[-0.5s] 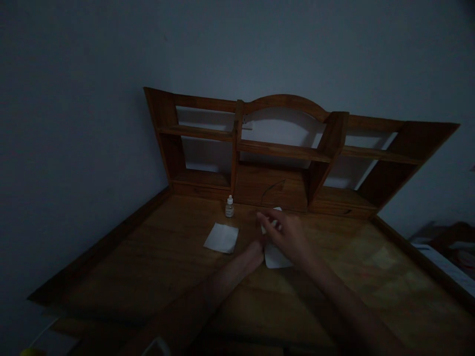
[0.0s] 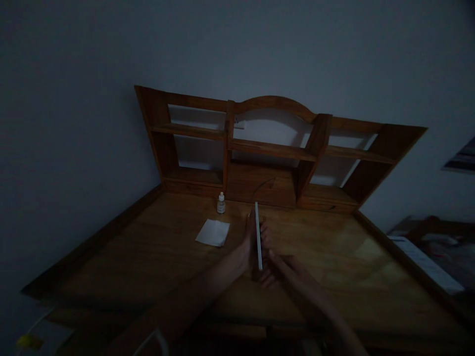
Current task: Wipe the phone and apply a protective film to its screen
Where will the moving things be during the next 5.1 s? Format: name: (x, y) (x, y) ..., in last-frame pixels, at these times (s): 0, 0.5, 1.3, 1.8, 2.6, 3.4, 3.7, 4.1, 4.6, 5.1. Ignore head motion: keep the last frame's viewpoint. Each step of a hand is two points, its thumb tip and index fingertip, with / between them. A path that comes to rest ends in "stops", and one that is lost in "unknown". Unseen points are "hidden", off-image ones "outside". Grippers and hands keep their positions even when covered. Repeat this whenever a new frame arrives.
white smartphone with black screen: (258, 236) (286, 224) (284, 229) (287, 226) (273, 230) stops
clear phone case: hidden (257, 241) (254, 238) (256, 238) (265, 242) (274, 235) stops
right hand: (271, 249)/(263, 271) (282, 230)/(275, 225) (280, 232)/(274, 229) (282, 233)/(276, 230) (279, 233)/(275, 225) (279, 232)/(275, 234) (279, 233)/(276, 233) stops

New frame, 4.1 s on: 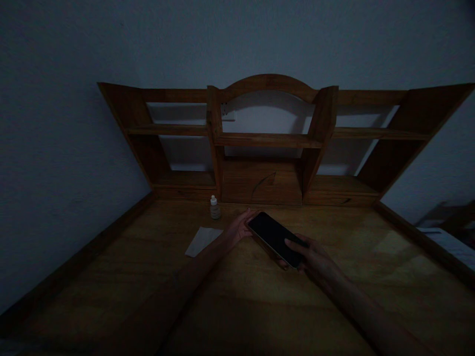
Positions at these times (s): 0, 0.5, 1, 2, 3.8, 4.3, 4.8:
white smartphone with black screen: (278, 239) (278, 239) (279, 239) (276, 233) (282, 263) (295, 235) (293, 234)
clear phone case: (276, 242) (277, 242) (278, 241) (275, 237) (281, 265) (294, 237) (293, 236)
left hand: (252, 209)/(261, 212) (257, 212)/(263, 214) (258, 220)/(259, 211) (257, 215)/(256, 207) (283, 246)/(285, 243) (272, 233)/(278, 236) (272, 233)/(275, 235)
right hand: (284, 239)/(283, 239) (284, 239)/(283, 240) (284, 238)/(284, 238) (295, 229)/(293, 236) (297, 228)/(298, 243) (313, 222)/(313, 236) unknown

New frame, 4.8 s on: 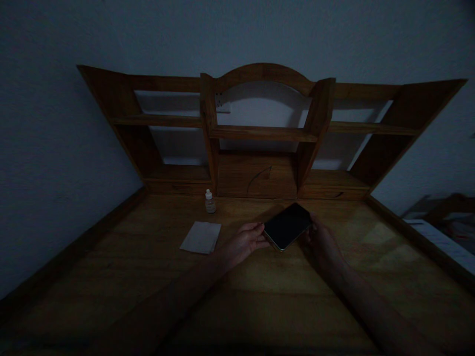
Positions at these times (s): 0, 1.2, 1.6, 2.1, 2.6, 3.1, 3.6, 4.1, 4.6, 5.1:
white smartphone with black screen: (287, 226) (278, 224) (273, 221) (271, 219) (272, 219) (274, 227) (275, 242) (276, 246) (276, 253) (281, 252)
clear phone case: (287, 228) (278, 225) (273, 223) (271, 221) (272, 221) (274, 229) (275, 243) (276, 247) (276, 254) (281, 253)
left hand: (267, 226)/(270, 228) (274, 235)/(270, 229) (272, 233)/(269, 228) (271, 232)/(268, 225) (273, 233)/(267, 224) (274, 228)/(272, 226) (276, 229)/(270, 242) (273, 225)/(266, 249) (275, 229)/(266, 254) (272, 227)/(268, 247)

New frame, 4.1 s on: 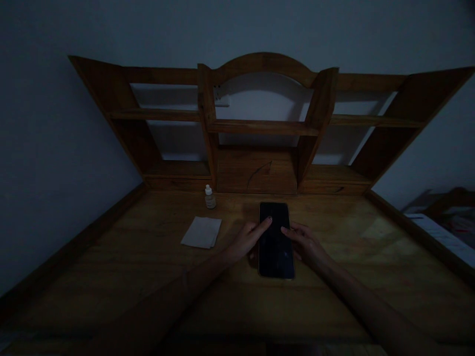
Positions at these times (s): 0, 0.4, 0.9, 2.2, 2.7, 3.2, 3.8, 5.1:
white smartphone with black screen: (276, 240) (276, 247) (281, 246) (282, 250) (276, 244) stops
clear phone case: (276, 241) (276, 248) (281, 247) (282, 251) (276, 245) stops
left hand: (273, 219)/(266, 244) (275, 223)/(267, 248) (272, 222)/(269, 242) (286, 249)/(277, 255) (275, 226)/(268, 247) (275, 224)/(268, 245) (277, 225)/(270, 245) (269, 220)/(264, 246)
right hand: (282, 227)/(280, 234) (288, 218)/(290, 237) (294, 215)/(297, 237) (290, 219)/(291, 237) (272, 243)/(272, 223) (284, 222)/(277, 232) (282, 221)/(277, 229) (289, 219)/(283, 232)

